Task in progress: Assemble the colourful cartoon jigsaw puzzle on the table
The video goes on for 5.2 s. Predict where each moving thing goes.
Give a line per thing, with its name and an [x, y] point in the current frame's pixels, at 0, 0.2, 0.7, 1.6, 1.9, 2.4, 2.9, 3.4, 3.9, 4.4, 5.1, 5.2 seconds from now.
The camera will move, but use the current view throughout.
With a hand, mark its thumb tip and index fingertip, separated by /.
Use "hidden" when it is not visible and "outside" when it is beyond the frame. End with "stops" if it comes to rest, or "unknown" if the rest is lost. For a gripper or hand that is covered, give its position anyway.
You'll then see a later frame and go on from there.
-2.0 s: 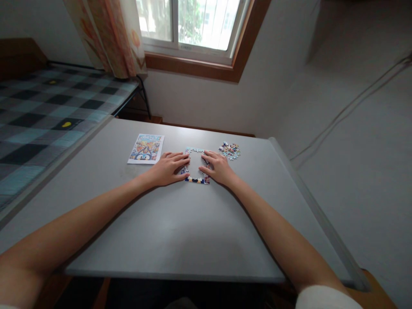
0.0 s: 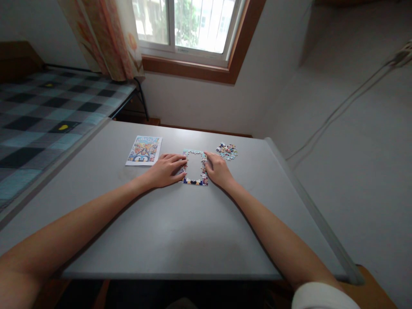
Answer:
left hand: [185, 174]/[190, 164] [185, 174]/[189, 164] [185, 174]/[190, 165] [182, 170]/[171, 175] [186, 177]/[170, 179] [185, 177]/[170, 179] [184, 175]/[170, 179] [186, 178]/[170, 179] [186, 177]/[171, 179] [186, 176]/[171, 178] [183, 168]/[174, 173] [183, 167]/[178, 169]
right hand: [206, 163]/[202, 152] [208, 163]/[202, 152] [209, 164]/[202, 158] [210, 162]/[203, 159] [204, 162]/[204, 162] [204, 162]/[204, 160] [205, 162]/[204, 160] [202, 163]/[205, 166] [191, 176]/[201, 181] [190, 177]/[202, 182] [213, 153]/[220, 166] [215, 152]/[223, 164]

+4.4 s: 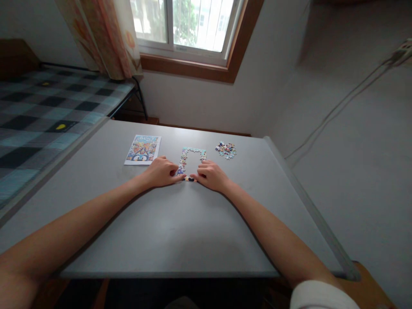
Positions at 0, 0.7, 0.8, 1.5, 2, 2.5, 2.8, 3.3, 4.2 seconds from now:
left hand: [185, 176]/[170, 178] [183, 167]/[173, 173] [182, 166]/[177, 168] [182, 165]/[185, 158] [179, 164]/[182, 159] [181, 163]/[184, 157] [181, 162]/[185, 156] [184, 162]/[187, 154] [183, 164]/[187, 158]
right hand: [189, 177]/[202, 182] [212, 152]/[220, 165] [214, 151]/[222, 163] [208, 153]/[215, 164] [206, 155]/[211, 165] [205, 155]/[209, 165] [205, 155]/[211, 165] stops

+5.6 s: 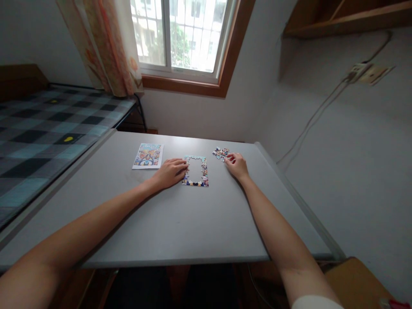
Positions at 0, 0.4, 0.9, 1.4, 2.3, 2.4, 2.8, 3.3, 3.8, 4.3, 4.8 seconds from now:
small light blue jigsaw piece: hidden hidden hidden [223, 160] [214, 158] stops
right hand: [225, 159]/[226, 158] [222, 160]/[225, 159] [222, 161]/[223, 160] [223, 161]/[224, 161] [214, 159]/[215, 159] [214, 160]/[214, 159] [214, 161]/[213, 160] [216, 161]/[212, 159] [214, 162]/[212, 158] [214, 159]/[216, 159] [215, 159]/[213, 157]

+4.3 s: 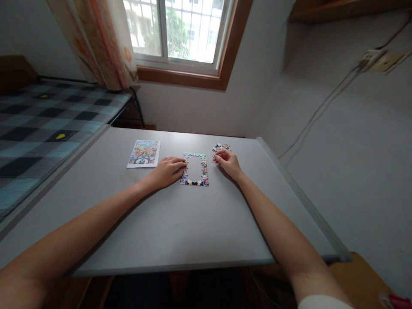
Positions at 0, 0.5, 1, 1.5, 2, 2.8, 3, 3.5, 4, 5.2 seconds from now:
small light blue jigsaw piece: [214, 155] [214, 154] [215, 155] [215, 154] [216, 155] [216, 154] [215, 151] [193, 151] [191, 158] [194, 158]
right hand: [214, 156]/[216, 156] [215, 156]/[213, 153] [215, 155]/[214, 154] [215, 155]/[214, 154] [215, 155]/[214, 154] [215, 153]/[216, 154] [215, 151]/[217, 152] [195, 150]/[194, 151] [193, 156]/[190, 157] [197, 157]/[192, 157]

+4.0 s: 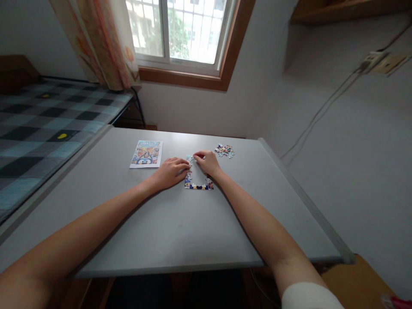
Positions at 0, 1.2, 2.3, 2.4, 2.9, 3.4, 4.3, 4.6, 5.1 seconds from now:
small multicoloured jigsaw piece: hidden hidden hidden hidden hidden [229, 156] [217, 155] [213, 158] [212, 160]
right hand: [195, 157]/[192, 157] [199, 158]/[194, 158] [204, 154]/[197, 154] [212, 150]/[205, 147] [235, 156]/[230, 153] [229, 157]/[232, 156] [218, 157]/[218, 154] [212, 161]/[213, 156] [211, 163]/[213, 160]

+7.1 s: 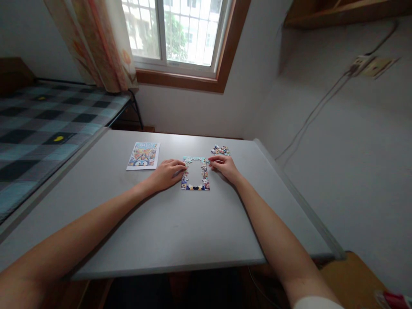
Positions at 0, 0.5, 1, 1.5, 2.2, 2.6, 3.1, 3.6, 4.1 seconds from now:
small multicoloured jigsaw piece: [209, 161] [209, 161] [211, 159] [214, 159] [209, 161] [209, 160] [207, 161] [199, 147] [197, 158]
right hand: [209, 164]/[209, 161] [208, 164]/[209, 161] [211, 163]/[210, 158] [215, 161]/[216, 159] [211, 160]/[211, 161] [210, 158]/[210, 159] [211, 160]/[211, 160] [200, 146]/[200, 146] [198, 157]/[196, 157]

